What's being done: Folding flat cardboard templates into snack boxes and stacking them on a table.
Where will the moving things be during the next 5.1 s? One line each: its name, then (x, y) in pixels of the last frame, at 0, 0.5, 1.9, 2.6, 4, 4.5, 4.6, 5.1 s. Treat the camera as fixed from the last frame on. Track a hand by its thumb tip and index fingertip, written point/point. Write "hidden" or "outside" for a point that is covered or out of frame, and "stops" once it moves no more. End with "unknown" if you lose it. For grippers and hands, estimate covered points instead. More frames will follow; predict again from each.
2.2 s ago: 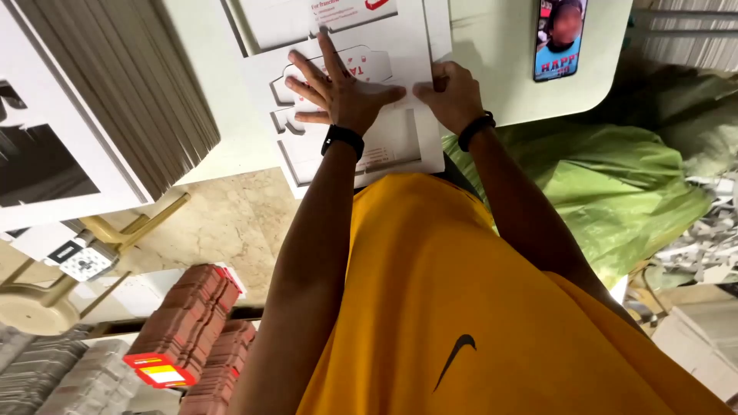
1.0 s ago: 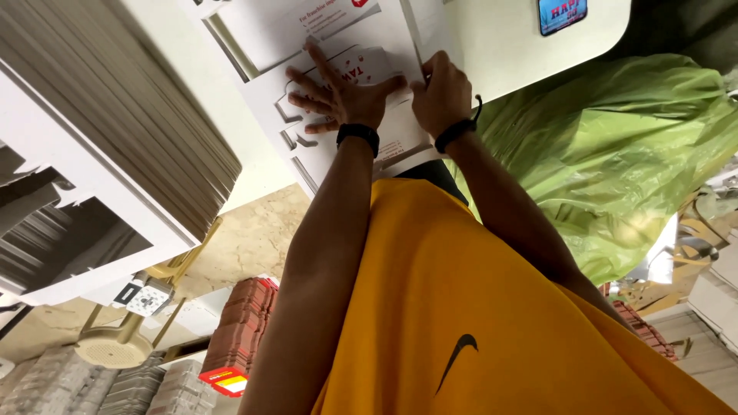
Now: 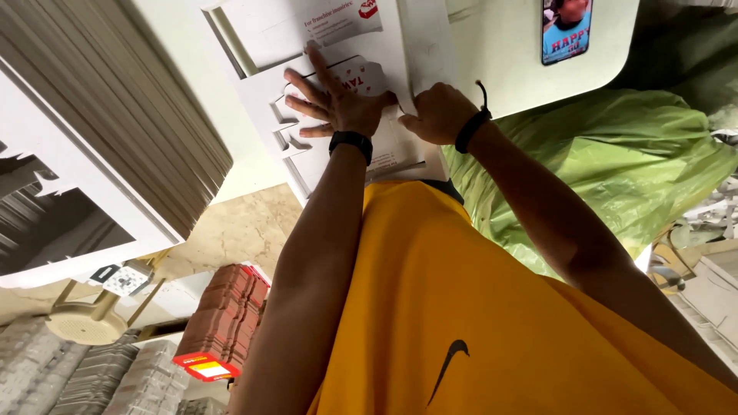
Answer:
white die-cut cardboard offcut frames: (323, 53) (322, 52) (327, 53) (329, 56) (315, 64) (325, 56) (315, 38) (309, 210)
bundle of cut Tawkoyaki box blanks: (352, 121) (345, 118) (347, 116) (343, 121) (336, 123) stops
left hand: (395, 104)/(304, 54) (391, 107)/(302, 54) (384, 75)/(310, 50) (384, 82)/(309, 50) (286, 94)/(250, 59) (267, 109)/(247, 79) (267, 101)/(245, 94) (338, 227)/(318, 231)
right hand: (401, 119)/(430, 124) (396, 121)/(413, 126) (403, 80)/(422, 80) (409, 42)/(394, 67) (388, 85)/(397, 94) (424, 38)/(418, 52) (445, 25)/(430, 33) (419, 107)/(440, 18)

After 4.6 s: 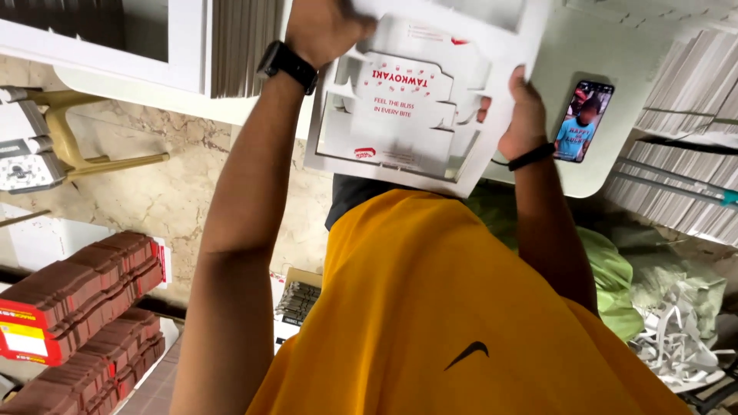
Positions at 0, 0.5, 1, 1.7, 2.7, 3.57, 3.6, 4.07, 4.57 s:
white die-cut cardboard offcut frames: (429, 16) (482, 7) outside outside outside outside outside outside outside
left hand: (362, 39)/(351, 20) (453, 73)/(500, 0) outside outside outside outside outside outside outside
right hand: (520, 66)/(499, 74) (489, 96)/(535, 42) (315, 6)/outside outside outside outside outside outside outside

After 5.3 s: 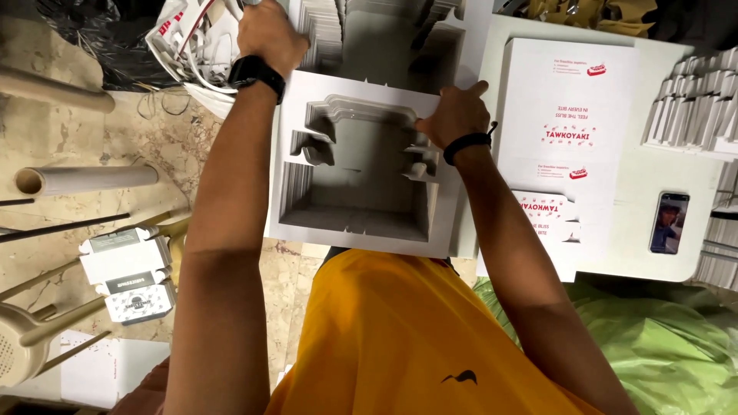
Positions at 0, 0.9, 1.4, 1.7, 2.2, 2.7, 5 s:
white die-cut cardboard offcut frames: (371, 92) (377, 83) (376, 64) (374, 65) (375, 69) (371, 64) (371, 64)
left hand: (297, 43)/(280, 30) (285, 186)/(286, 182) (299, 189)/(295, 179) (292, 190)/(291, 183) (292, 188)/(290, 180) (210, 207)/(201, 191) (512, 372)/(524, 336)
right hand: (417, 123)/(442, 102) (420, 120)/(455, 95) (429, 95)/(470, 69) (424, 100)/(464, 72) (415, 109)/(458, 71) (514, 171)/(519, 152) unknown

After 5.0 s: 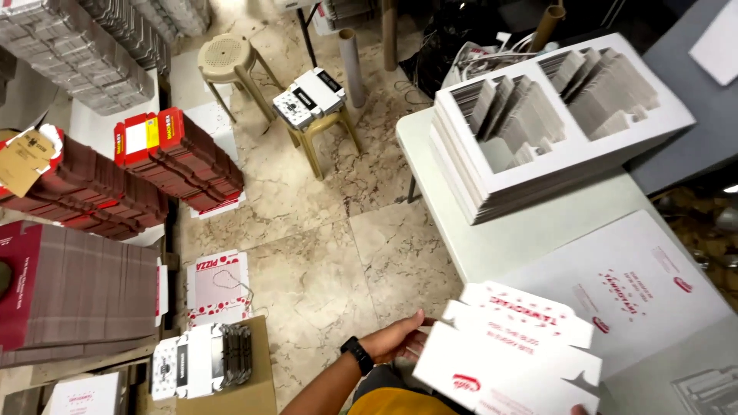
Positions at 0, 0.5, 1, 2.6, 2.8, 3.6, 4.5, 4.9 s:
batch of printed Tawkoyaki cardboard sheets: (594, 302) (594, 302) (594, 302) (594, 302) (594, 302) (573, 293) (582, 297) (605, 295)
left hand: (422, 308)/(445, 327) (586, 404)/(573, 382) outside outside outside (482, 290)/(478, 272) (493, 288)/(486, 277) (522, 278)/(513, 275)

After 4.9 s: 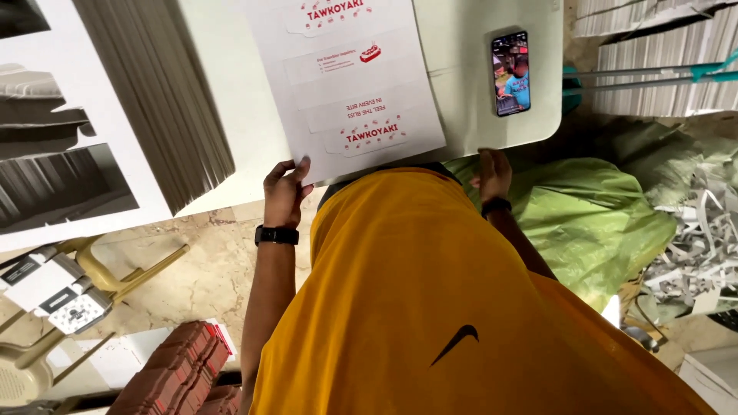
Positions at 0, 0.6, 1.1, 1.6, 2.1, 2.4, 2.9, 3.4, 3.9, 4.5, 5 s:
batch of printed Tawkoyaki cardboard sheets: (340, 37) (338, 38) (341, 30) (341, 32) (347, 74) (343, 72) (348, 79) (352, 76) (352, 53) (357, 62) (345, 59)
left hand: (306, 161)/(303, 163) (328, 194)/(297, 167) (331, 182)/(303, 167) (304, 139)/(306, 140) (310, 165)/(314, 163) (297, 165)/(306, 167) (301, 162)/(252, 129) (301, 99)/(295, 92) (289, 65)/(297, 82) (278, 75)/(282, 94) (266, 80)/(268, 84)
right hand: (485, 154)/(481, 149) (404, 163)/(432, 115) (410, 152)/(433, 115) (438, 106)/(441, 116) (455, 132)/(458, 119) (440, 104)/(435, 87) (430, 115)/(425, 95) (435, 43)/(440, 63) outside/(416, 32) (427, 37)/(412, 54) (418, 34)/(420, 56)

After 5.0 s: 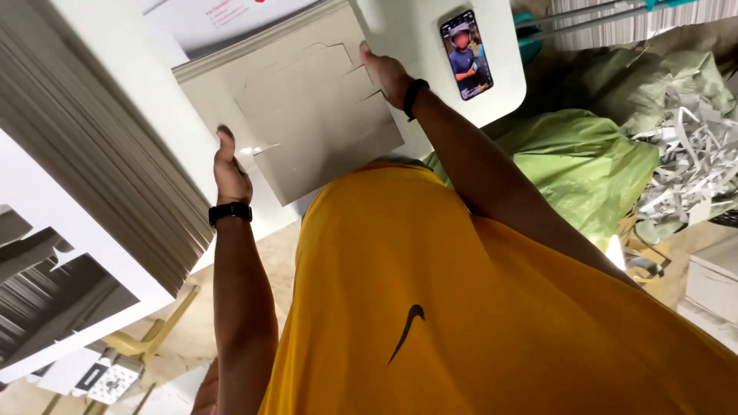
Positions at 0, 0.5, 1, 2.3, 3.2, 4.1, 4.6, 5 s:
batch of printed Tawkoyaki cardboard sheets: (294, 81) (294, 97) (308, 134) (294, 69) stops
left hand: (220, 133)/(224, 128) (222, 175)/(197, 150) (234, 221)/(267, 212) (316, 215)/(276, 187) (305, 213)/(285, 199) (290, 208)/(277, 191) (296, 203)/(284, 192) (293, 200)/(281, 190)
right hand: (360, 44)/(369, 59) (381, 87)/(356, 59) (407, 116)/(384, 113) (398, 163)/(400, 104) (396, 162)/(397, 110) (391, 146)/(398, 113) (392, 143)/(396, 115) (393, 140)/(399, 116)

